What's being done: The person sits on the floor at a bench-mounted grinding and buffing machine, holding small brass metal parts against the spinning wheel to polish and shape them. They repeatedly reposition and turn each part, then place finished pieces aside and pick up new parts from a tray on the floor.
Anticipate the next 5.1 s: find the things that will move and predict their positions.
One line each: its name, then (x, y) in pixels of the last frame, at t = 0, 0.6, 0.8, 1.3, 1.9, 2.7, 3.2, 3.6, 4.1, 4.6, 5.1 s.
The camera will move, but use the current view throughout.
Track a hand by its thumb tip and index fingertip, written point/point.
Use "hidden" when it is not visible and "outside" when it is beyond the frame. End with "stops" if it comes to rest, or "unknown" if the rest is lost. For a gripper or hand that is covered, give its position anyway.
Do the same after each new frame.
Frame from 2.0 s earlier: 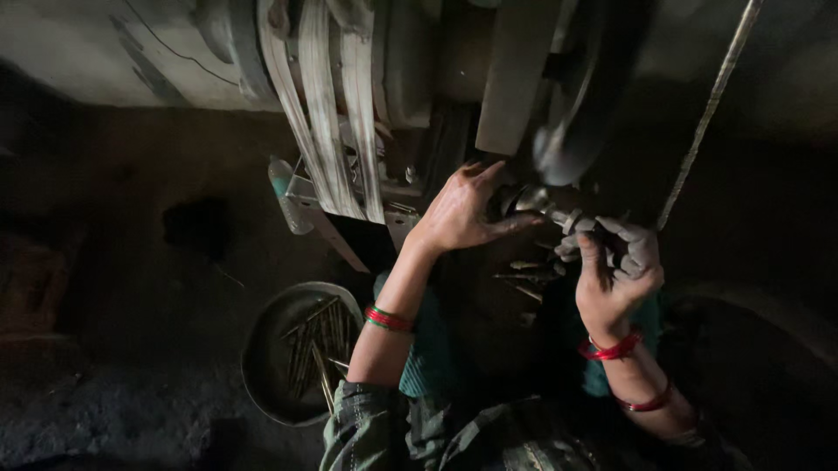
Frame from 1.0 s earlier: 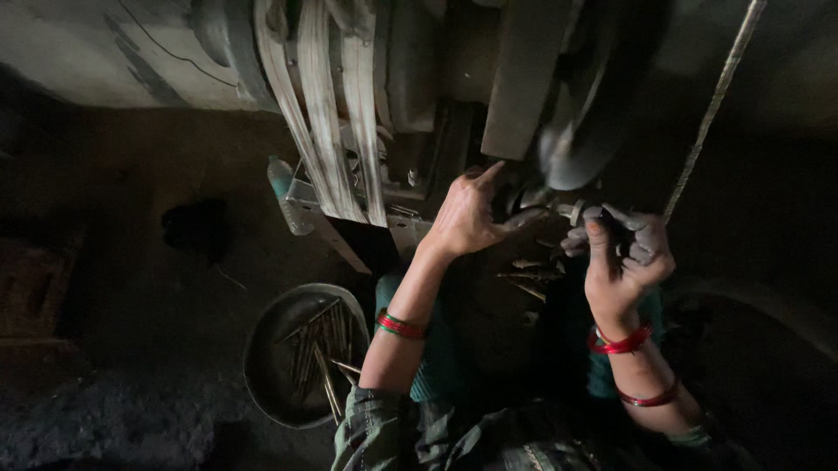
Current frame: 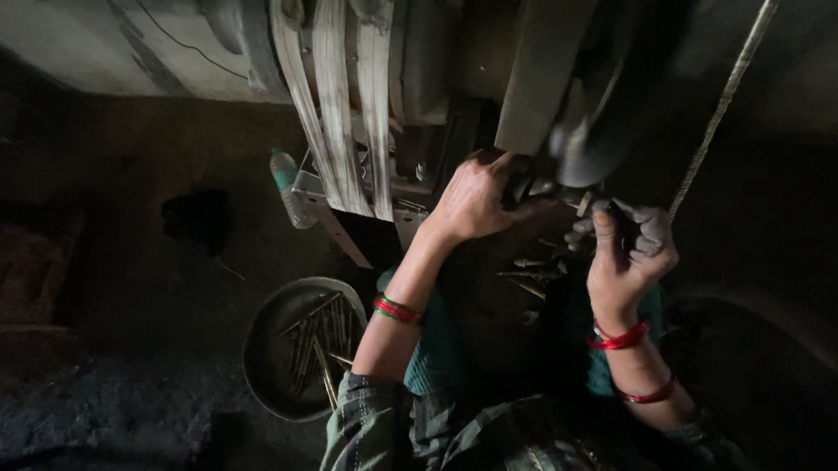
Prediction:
bell-shaped brass part: (537, 188) (521, 215) (527, 224) (540, 208) (534, 200) (536, 199) (537, 199) (540, 200) (545, 218) (551, 224) (553, 235)
threaded metal holding bolt: (587, 204) (563, 237) (570, 237) (587, 214) (583, 203) (582, 210) (582, 207) (584, 213) (584, 236) (590, 238) (597, 241)
left hand: (548, 206)/(529, 158) (528, 236)/(509, 195) (528, 255)/(507, 186) (517, 243)/(505, 187) (529, 226)/(518, 176) (522, 229)/(515, 175) (531, 220)/(529, 187) (536, 219)/(533, 187) (539, 237)/(539, 199) (537, 238)/(533, 213) (548, 274)/(552, 212)
right hand: (600, 210)/(612, 212) (564, 244)/(573, 230) (566, 246)/(583, 233) (577, 223)/(608, 206) (577, 211)/(605, 201) (576, 218)/(602, 210) (584, 215)/(602, 206) (585, 218)/(603, 211) (587, 247)/(607, 237) (598, 245)/(618, 239) (594, 248)/(625, 235)

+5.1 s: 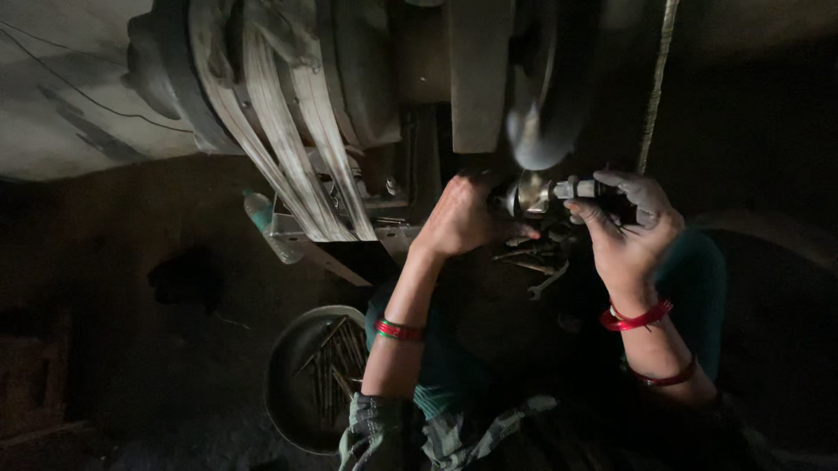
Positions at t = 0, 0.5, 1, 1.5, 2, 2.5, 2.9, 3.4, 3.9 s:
bell-shaped brass part: (529, 195) (525, 196) (531, 191) (525, 189) (512, 196) (521, 196) (526, 288) (551, 331) (598, 383)
threaded metal holding bolt: (574, 190) (570, 185) (573, 179) (570, 178) (556, 192) (565, 186) (570, 322) (549, 383) (556, 359)
left hand: (534, 235)/(522, 172) (527, 222)/(502, 178) (535, 215)/(513, 184) (533, 213)/(523, 187) (513, 220)/(495, 166) (527, 220)/(515, 185) (536, 278)/(514, 256) (575, 346)/(580, 305) (578, 429)/(598, 399)
right hand: (572, 198)/(600, 176) (569, 193)/(593, 172) (574, 183)/(592, 166) (580, 171)/(590, 167) (565, 198)/(579, 181) (579, 193)/(593, 177) (578, 336)/(581, 336) (591, 423)/(582, 414) (724, 343)/(721, 327)

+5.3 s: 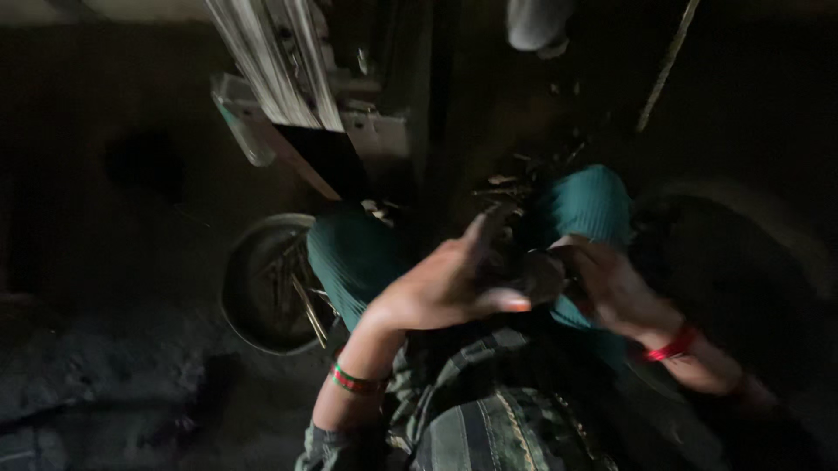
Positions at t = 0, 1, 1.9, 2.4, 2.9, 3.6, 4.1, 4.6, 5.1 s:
bell-shaped brass part: (540, 276) (511, 273) (564, 251) (541, 205) (554, 200) (505, 231) (523, 197) (544, 158) (567, 114)
threaded metal holding bolt: hidden (526, 266) (508, 278) (534, 262) (526, 252) hidden hidden hidden (514, 109)
left hand: (517, 307)/(499, 206) (508, 296)/(508, 280) (478, 304)/(481, 291) (517, 292)/(511, 290) (515, 283)/(508, 291) (505, 250)/(493, 184) (483, 185)/(465, 129) (492, 184)/(482, 134) (503, 124)/(495, 89)
right hand: (558, 278)/(549, 256) (541, 341)/(556, 226) (547, 262)/(542, 249) (596, 177)/(532, 188) (604, 197)/(542, 188) (572, 226)/(540, 197) unknown

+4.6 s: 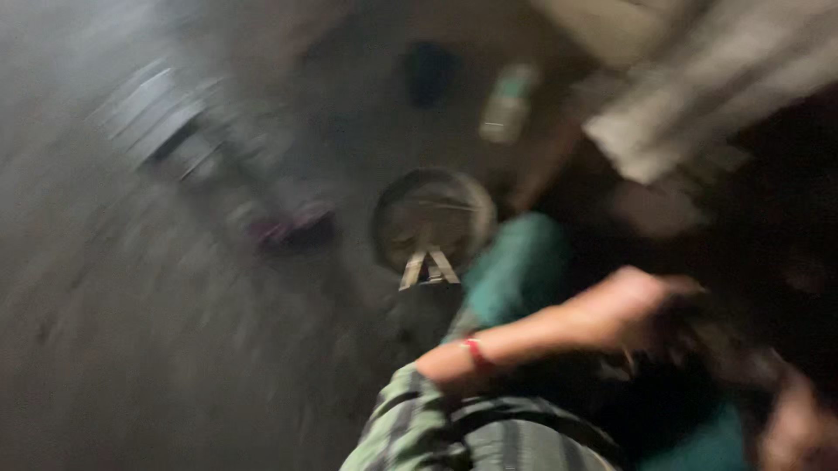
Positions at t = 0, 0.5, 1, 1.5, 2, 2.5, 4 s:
bell-shaped brass part: (748, 366) (810, 360) (832, 328) outside outside outside outside
threaded metal holding bolt: hidden (767, 312) (788, 284) (791, 287) (795, 291) (804, 290) (837, 279)
left hand: (672, 336)/(707, 298) (743, 312)/(768, 286) (786, 297)/(782, 252) (771, 283)/(785, 254) (773, 282)/(790, 257) (772, 281)/(798, 254) (826, 297)/(826, 259)
right hand: (734, 415)/(773, 386) (798, 389)/outside (808, 356)/outside (816, 345)/outside (821, 349)/outside (832, 344)/outside outside

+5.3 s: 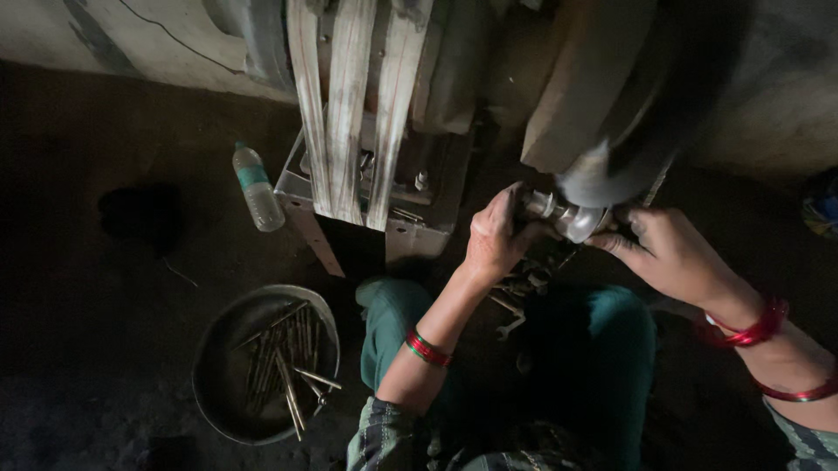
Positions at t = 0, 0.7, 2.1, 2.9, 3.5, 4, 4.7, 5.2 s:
left hand: (547, 226)/(527, 183) (559, 214)/(529, 188) (524, 226)/(510, 189) (529, 210)/(517, 187) (522, 219)/(508, 185) (533, 218)/(518, 182) (535, 210)/(511, 176) (528, 219)/(512, 182)
right hand: (592, 245)/(592, 232) (594, 228)/(592, 230) (569, 254)/(592, 243) (563, 240)/(601, 241) (563, 246)/(598, 247) (565, 246)/(603, 238) (567, 234)/(598, 233) (567, 245)/(573, 236)

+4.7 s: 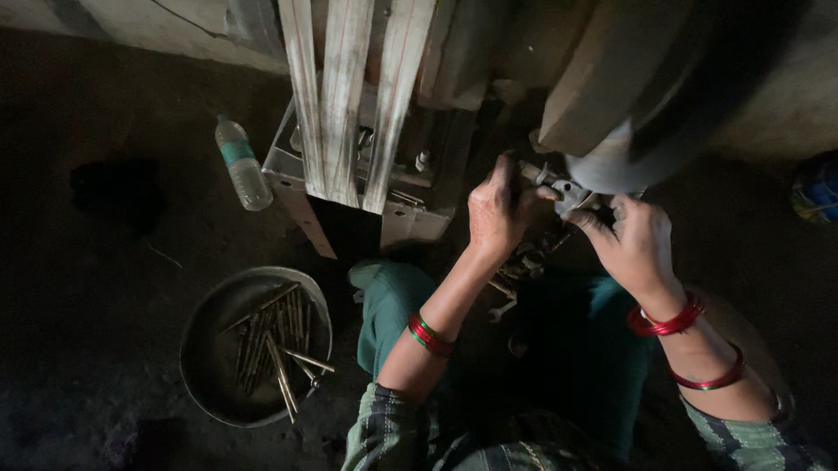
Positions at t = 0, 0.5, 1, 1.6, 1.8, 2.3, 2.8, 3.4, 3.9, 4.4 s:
bell-shaped brass part: (575, 196) (575, 210) (573, 199) (593, 212) (595, 208) (589, 200) (588, 199) (588, 197) (581, 211) (582, 203)
threaded metal holding bolt: (537, 174) (533, 184) (534, 175) (551, 188) (553, 184) (551, 176) (549, 176) (550, 175) (537, 193) (545, 181)
left hand: (535, 190)/(512, 154) (529, 200)/(513, 161) (532, 190)/(513, 165) (553, 203)/(532, 163) (549, 200)/(533, 161) (555, 195)/(527, 160) (549, 194)/(525, 161) (554, 195)/(527, 166) (534, 208)/(513, 171) (545, 197)/(522, 164)
right hand: (567, 215)/(599, 214) (569, 227)/(575, 217) (563, 218)/(576, 211) (585, 233)/(611, 223) (585, 228)/(611, 220) (584, 221)/(623, 218) (584, 220)/(622, 216) (580, 219)/(621, 223) (577, 234)/(604, 231) (573, 221)/(616, 232)

